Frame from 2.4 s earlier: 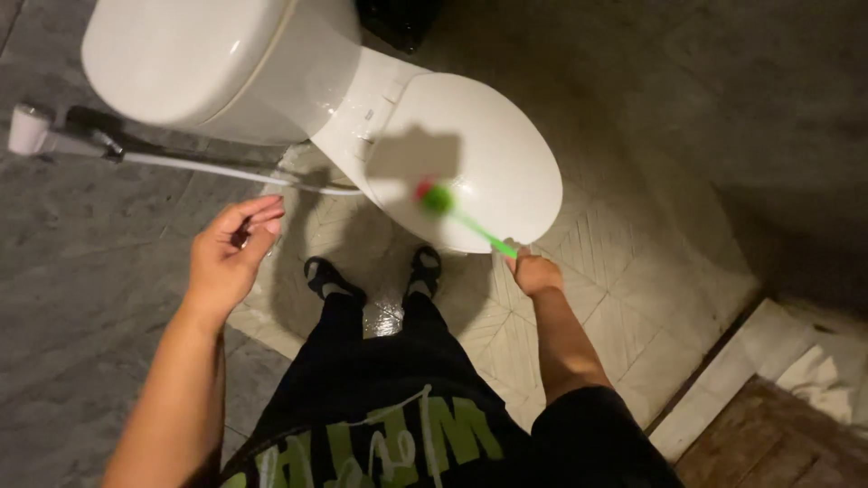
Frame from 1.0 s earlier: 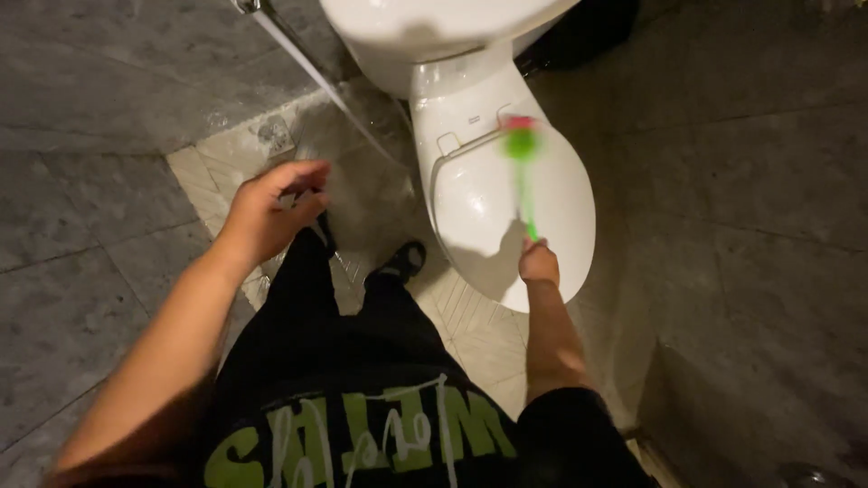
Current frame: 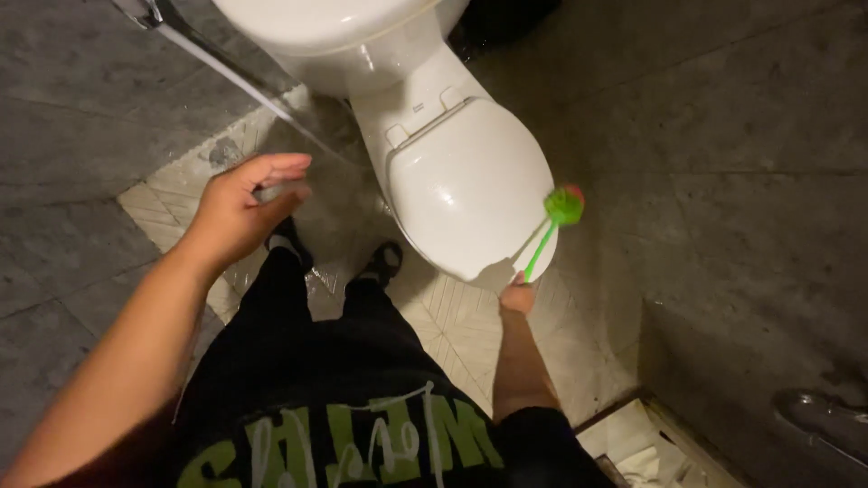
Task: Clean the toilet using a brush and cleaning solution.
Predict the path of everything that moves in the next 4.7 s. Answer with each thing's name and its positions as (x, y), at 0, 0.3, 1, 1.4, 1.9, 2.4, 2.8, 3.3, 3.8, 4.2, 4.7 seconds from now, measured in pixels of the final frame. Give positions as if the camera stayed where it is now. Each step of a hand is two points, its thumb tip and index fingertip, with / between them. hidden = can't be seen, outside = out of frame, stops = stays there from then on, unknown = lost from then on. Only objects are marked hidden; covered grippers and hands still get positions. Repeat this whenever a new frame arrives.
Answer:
green toilet brush: (551, 229) (495, 214) (426, 251) (447, 233) (481, 253) (508, 235) (431, 163) (433, 129) (462, 226) (458, 149) (457, 142)
left hand: (301, 194)/(304, 159) (332, 191)/(336, 159) (347, 182)/(356, 152) (350, 183)/(361, 152) (350, 177)/(360, 148) (349, 174)/(357, 141) (314, 211)/(310, 178) (286, 255)/(279, 227) (287, 249)/(282, 223) (290, 250)/(284, 225) (282, 248)/(276, 223)
right hand: (514, 268)/(517, 280) (501, 285)/(512, 290) (474, 288)/(483, 297) (468, 289)/(477, 302) (487, 310)/(497, 321) (508, 290)/(513, 302) (481, 200)/(483, 188) (491, 160)/(491, 158) (501, 197)/(502, 195) (512, 164)/(513, 162) (508, 179)/(505, 177)

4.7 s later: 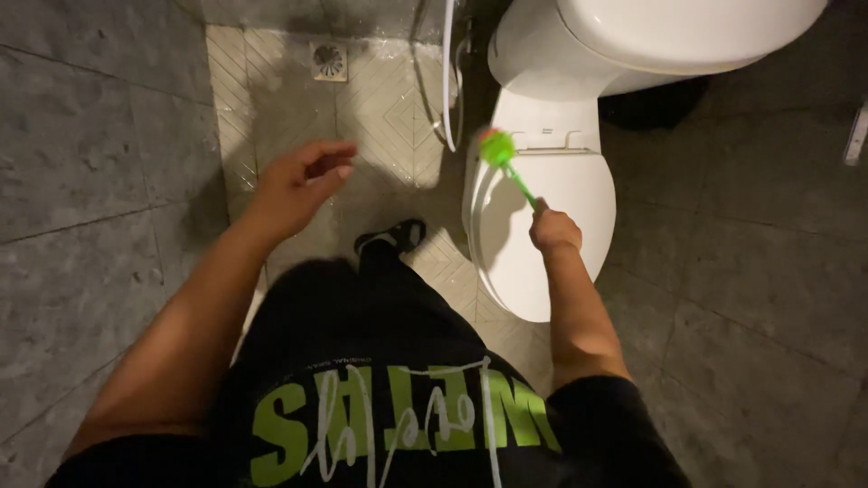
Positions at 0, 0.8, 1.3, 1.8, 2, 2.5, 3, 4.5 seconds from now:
green toilet brush: (510, 168) (495, 214) (491, 197) (489, 216) (497, 235) (495, 238) (537, 278) hidden
left hand: (348, 174)/(352, 148) (287, 217)/(289, 193) (292, 203)/(297, 179) (301, 192)/(307, 173) (296, 188)/(301, 166) (295, 187)/(302, 164) (316, 176)/(324, 154) (422, 176)/(425, 164)
right hand: (535, 222)/(531, 219) (541, 202)/(540, 202) (541, 215)/(540, 216) (535, 236)/(534, 236) (541, 244)/(543, 245) (544, 248)/(550, 252) (571, 271)/(574, 274) (596, 193)/(588, 197)

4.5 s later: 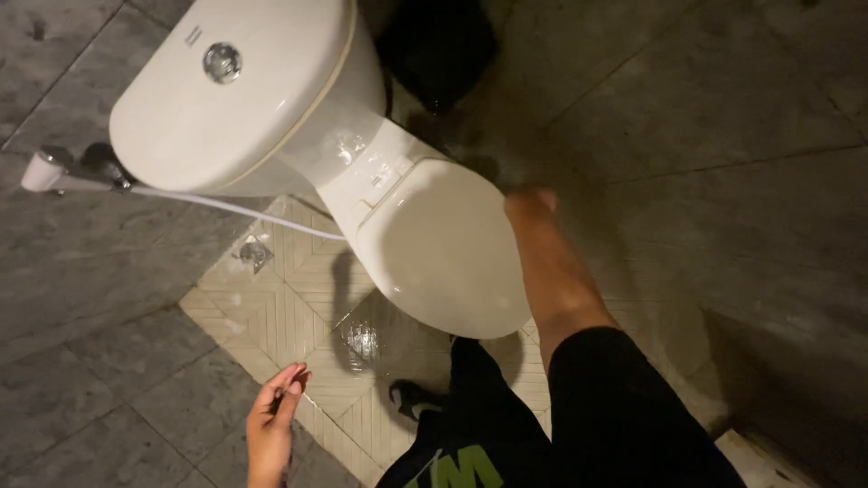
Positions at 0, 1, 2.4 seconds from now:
green toilet brush: hidden (500, 230) (539, 242)
left hand: (294, 386)/(294, 367) (295, 352)/(297, 333) (307, 341)/(313, 323)
right hand: (485, 200)/(488, 205) (508, 267)/(511, 269) (544, 288)/(545, 293)

